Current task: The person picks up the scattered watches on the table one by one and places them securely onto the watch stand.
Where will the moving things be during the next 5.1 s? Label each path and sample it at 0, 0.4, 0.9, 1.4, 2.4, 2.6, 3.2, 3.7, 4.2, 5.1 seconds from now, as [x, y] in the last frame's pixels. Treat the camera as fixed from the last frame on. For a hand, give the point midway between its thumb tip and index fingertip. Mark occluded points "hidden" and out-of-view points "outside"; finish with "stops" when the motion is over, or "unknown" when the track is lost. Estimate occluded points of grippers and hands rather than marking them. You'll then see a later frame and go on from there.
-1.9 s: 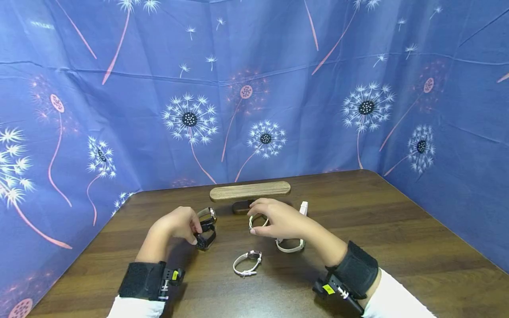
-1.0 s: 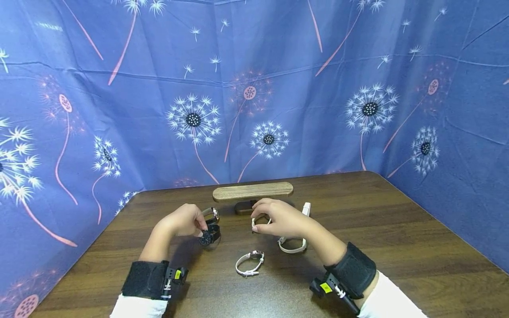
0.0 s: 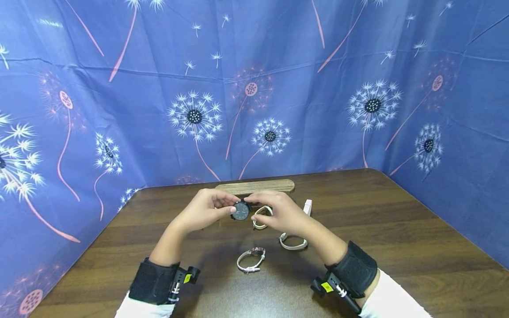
black watch: [240, 211] [242, 208] [247, 192] [246, 193] [240, 189] [236, 188] [209, 186] [199, 183] [206, 187] [219, 191]
left hand: [241, 208] [243, 202] [247, 190] [253, 194] [244, 188] [240, 187] [212, 186] [204, 183] [211, 188] [223, 192]
right hand: [253, 211] [254, 210] [260, 197] [259, 200] [257, 198] [261, 195] [285, 174] [291, 181] [296, 187] [296, 187]

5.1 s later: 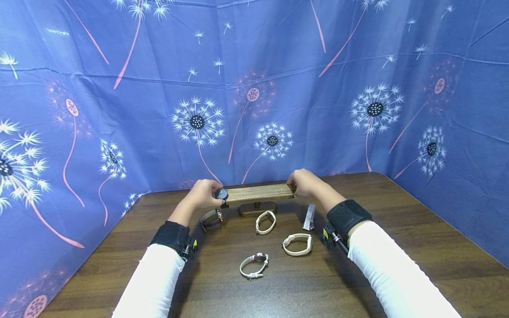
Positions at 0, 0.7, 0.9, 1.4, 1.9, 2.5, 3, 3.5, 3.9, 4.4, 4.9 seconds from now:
black watch: [222, 195] [230, 196] [234, 196] [241, 195] [248, 193] stops
left hand: [226, 196] [236, 197] [239, 197] [247, 196] [252, 194] [255, 194] [255, 195] [252, 193] [243, 190] [238, 200] [239, 204]
right hand: [299, 190] [298, 191] [298, 191] [298, 192] [298, 191] [298, 191] [298, 191] [298, 190] [303, 190] [308, 201] [313, 212]

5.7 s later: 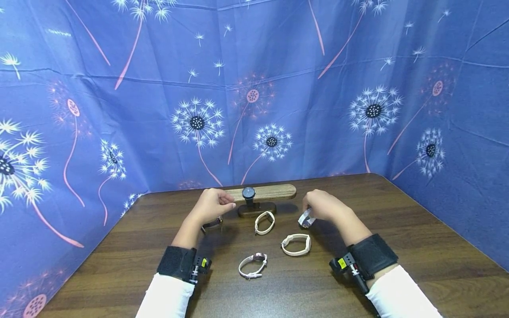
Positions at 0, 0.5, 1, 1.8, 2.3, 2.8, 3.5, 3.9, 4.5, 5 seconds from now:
white watch with round white dial: [307, 218] [298, 207] [287, 205] [276, 208] [274, 209] [263, 201] [266, 198] [273, 193] [305, 172] [308, 179]
left hand: [238, 206] [243, 205] [259, 209] [281, 212] [279, 211] [269, 202] [273, 200] [270, 199] [255, 195] [236, 194]
right hand: [316, 215] [306, 205] [296, 200] [285, 201] [281, 205] [276, 200] [272, 202] [280, 196] [312, 175] [315, 182]

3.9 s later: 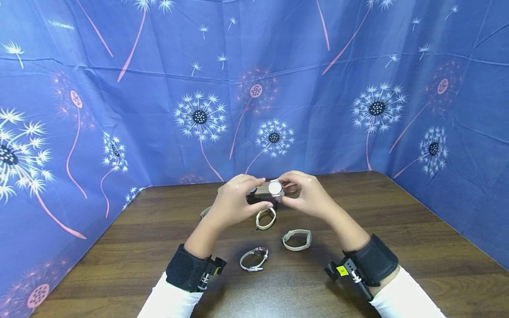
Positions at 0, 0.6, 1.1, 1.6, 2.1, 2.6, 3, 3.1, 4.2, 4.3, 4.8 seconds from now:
white watch with round white dial: [276, 189] [307, 168] [310, 176] [304, 181] [299, 183] [298, 184] [298, 185] [297, 186] [289, 186] stops
left hand: [273, 194] [258, 190] [239, 190] [230, 192] stops
right hand: [283, 192] [314, 172] [317, 178] [311, 184] [305, 187] [301, 188] [302, 188] [303, 189] [295, 185] stops

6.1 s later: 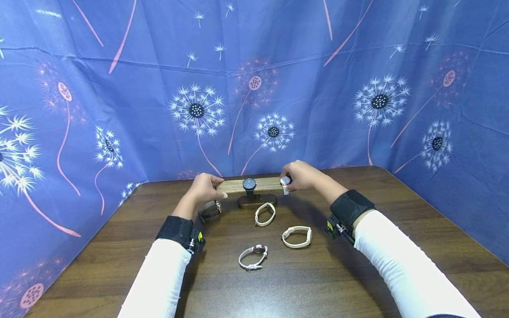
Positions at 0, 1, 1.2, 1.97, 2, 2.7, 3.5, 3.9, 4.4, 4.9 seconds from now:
white watch with round white dial: [285, 183] [263, 185] stops
brown-strap watch with white dial: [211, 210] [211, 210] [211, 210] [211, 210] [211, 210] [211, 210] [216, 209] [216, 209] [229, 200] [254, 203]
left hand: [229, 190] [229, 189] [229, 189] [229, 190] [228, 190] [211, 202] [219, 218] [217, 215] [225, 206] [247, 211]
right hand: [291, 186] [268, 187] [267, 188] [269, 187] [269, 186] [292, 183] [293, 199] [294, 199] [286, 200] [264, 202]

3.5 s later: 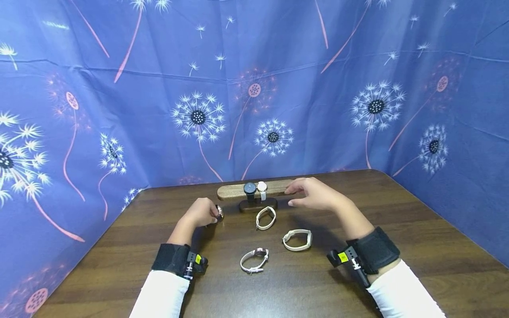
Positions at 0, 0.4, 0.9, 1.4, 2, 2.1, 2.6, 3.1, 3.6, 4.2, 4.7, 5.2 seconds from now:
brown-strap watch with white dial: [217, 213] [217, 212] [230, 203] [254, 205] [259, 194] [263, 185] [266, 187] [261, 186] [259, 188] [232, 178] [212, 184] [216, 192]
left hand: [220, 221] [218, 218] [226, 209] [247, 212] [253, 195] [254, 187] [268, 189] [264, 187] [264, 187] [236, 180] [217, 185] [220, 193]
right hand: [293, 201] [293, 201] [286, 201] [264, 203] [266, 196] [270, 189] [271, 191] [271, 187] [269, 188] [303, 167] [311, 179] [304, 187]

